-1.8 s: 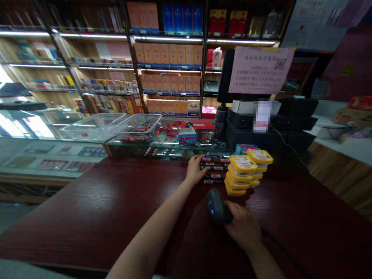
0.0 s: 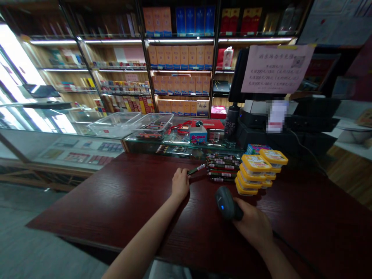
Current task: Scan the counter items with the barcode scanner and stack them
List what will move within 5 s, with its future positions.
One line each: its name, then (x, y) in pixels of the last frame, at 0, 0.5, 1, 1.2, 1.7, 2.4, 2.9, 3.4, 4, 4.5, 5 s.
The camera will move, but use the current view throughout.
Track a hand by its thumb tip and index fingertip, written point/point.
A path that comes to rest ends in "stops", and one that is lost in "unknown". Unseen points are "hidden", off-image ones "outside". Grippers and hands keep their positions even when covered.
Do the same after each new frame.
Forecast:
dark green wrapped stick: (197, 169) (196, 170) (195, 170) (191, 169) (174, 159) stops
dark green wrapped stick: hidden hidden hidden hidden hidden hidden (222, 161) (223, 161) (195, 171) (194, 171) (175, 165)
left hand: (189, 176)/(190, 172) (188, 178)/(189, 174) (188, 178)/(189, 174) (184, 176)/(185, 173) (169, 158)/(171, 159) (174, 162)/(176, 160) (214, 169)/(215, 165) (213, 166)/(213, 166) (186, 178)/(187, 177) (186, 178)/(187, 177) (169, 168)/(170, 168)
right hand: (236, 214)/(231, 203) (223, 209)/(223, 198) (230, 209)/(228, 200) (233, 209)/(230, 200) (234, 214)/(228, 203) (234, 212)/(227, 202) (236, 210)/(231, 199) (235, 210)/(231, 199) (222, 211)/(221, 202) (223, 208)/(222, 199) (233, 210)/(231, 201)

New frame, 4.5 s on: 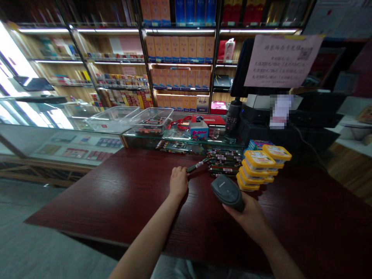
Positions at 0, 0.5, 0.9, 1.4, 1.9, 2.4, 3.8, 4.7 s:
dark green wrapped stick: (196, 167) (176, 161) (175, 155) (174, 153) (172, 153) (172, 153) (172, 153) hidden
red and black wrapped stick: hidden hidden hidden hidden (223, 165) (225, 168) (204, 163) (171, 158)
left hand: (188, 174)/(188, 173) (170, 164)/(171, 164) (171, 158)/(173, 153) (175, 160)/(174, 153) (214, 173)/(215, 168) (214, 170)/(214, 170) (195, 171)/(195, 168) (180, 167)/(181, 157)
right hand: (226, 203)/(225, 194) (235, 205)/(233, 196) (236, 205)/(232, 197) (236, 205)/(231, 196) (238, 204)/(235, 195) (239, 205)/(235, 195) (232, 202)/(233, 193) (233, 203)/(231, 195)

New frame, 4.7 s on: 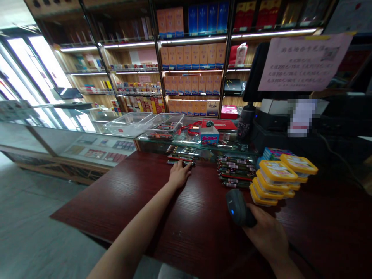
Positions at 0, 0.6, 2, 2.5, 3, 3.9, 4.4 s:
red and black wrapped stick: hidden hidden (212, 169) (214, 174) (216, 170) (182, 163) (182, 162)
left hand: (190, 173)/(191, 162) (200, 173)/(200, 164) (208, 174)/(211, 178) (209, 176)/(210, 184) (212, 179)/(215, 175) (179, 167)/(182, 163) (182, 166)/(183, 163)

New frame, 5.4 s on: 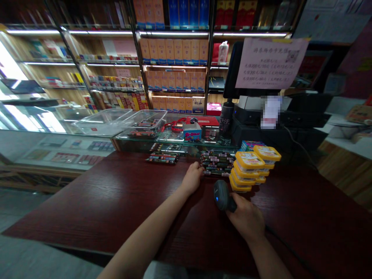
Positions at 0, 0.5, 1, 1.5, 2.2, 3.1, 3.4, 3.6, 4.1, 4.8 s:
gray barcode scanner: (223, 196) (220, 200) (215, 197) (220, 198) (220, 198) (223, 195) (222, 195) (223, 196) (224, 196) (220, 194)
dark green wrapped stick: (214, 168) (194, 164) (193, 165) (187, 168) (163, 166) (160, 166) stops
dark wrapped stick: hidden (214, 180) (214, 180) (214, 180) (214, 180) (218, 178) (213, 177) (211, 177) (199, 166) (196, 165)
left hand: (202, 174)/(206, 172) (187, 174)/(188, 171) (186, 175)/(188, 172) (174, 171)/(179, 168) (163, 168)/(164, 166) (210, 184)/(213, 177) (201, 178)/(202, 177) (200, 181)/(201, 176) (191, 172)/(194, 171) (189, 171)/(192, 170)
right hand: (230, 205)/(229, 198) (221, 210)/(220, 201) (213, 210)/(213, 202) (227, 206)/(225, 199) (227, 206)/(225, 198) (229, 204)/(228, 199) (230, 204)/(229, 200) (229, 204)/(229, 199) (227, 204)/(227, 197) (218, 205)/(218, 194)

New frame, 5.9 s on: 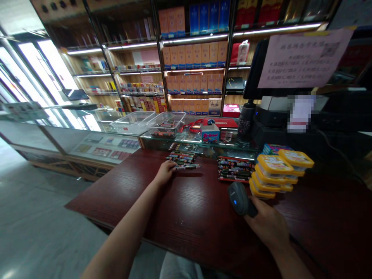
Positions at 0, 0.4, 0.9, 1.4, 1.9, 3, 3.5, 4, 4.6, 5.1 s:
dark wrapped stick: (185, 167) (183, 168) (179, 164) (178, 165) (178, 165) (178, 165) hidden hidden hidden hidden
dark green wrapped stick: hidden hidden hidden (236, 174) (228, 180) (215, 167) (181, 170) (182, 169) (178, 167) (178, 167)
red and black wrapped stick: hidden hidden hidden hidden hidden hidden hidden hidden (236, 174) (224, 165)
left hand: (175, 169)/(179, 166) (179, 169)/(182, 164) (187, 168)/(188, 165) (226, 179)/(227, 177) (217, 183)/(218, 181) (205, 174)/(207, 171) (172, 171)/(175, 165) (177, 169)/(179, 166) (228, 178)/(232, 171) (216, 170)/(219, 168)

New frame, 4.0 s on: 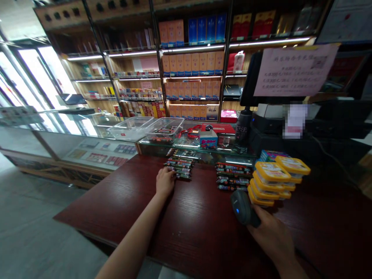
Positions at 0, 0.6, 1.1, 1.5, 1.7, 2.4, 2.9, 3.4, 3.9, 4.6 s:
red and black wrapped stick: hidden (235, 181) (222, 172) (220, 172) (219, 171) (221, 171) (200, 171) (176, 179) (177, 179) (174, 177)
left hand: (174, 176)/(177, 173) (227, 186)/(230, 178) (215, 177)/(217, 175) (211, 172)/(214, 181) (210, 172)/(213, 180) (211, 172)/(213, 176) (194, 173)/(192, 170) (169, 179)/(169, 176) (174, 181)/(179, 177) (224, 189)/(226, 184)
right hand: (251, 217)/(249, 209) (251, 218)/(250, 210) (251, 217)/(250, 209) (242, 216)/(242, 205) (241, 216)/(240, 205) (250, 215)/(250, 205) (251, 217)/(252, 207) (249, 218)/(250, 206) (251, 219)/(250, 207) (252, 218)/(250, 210)

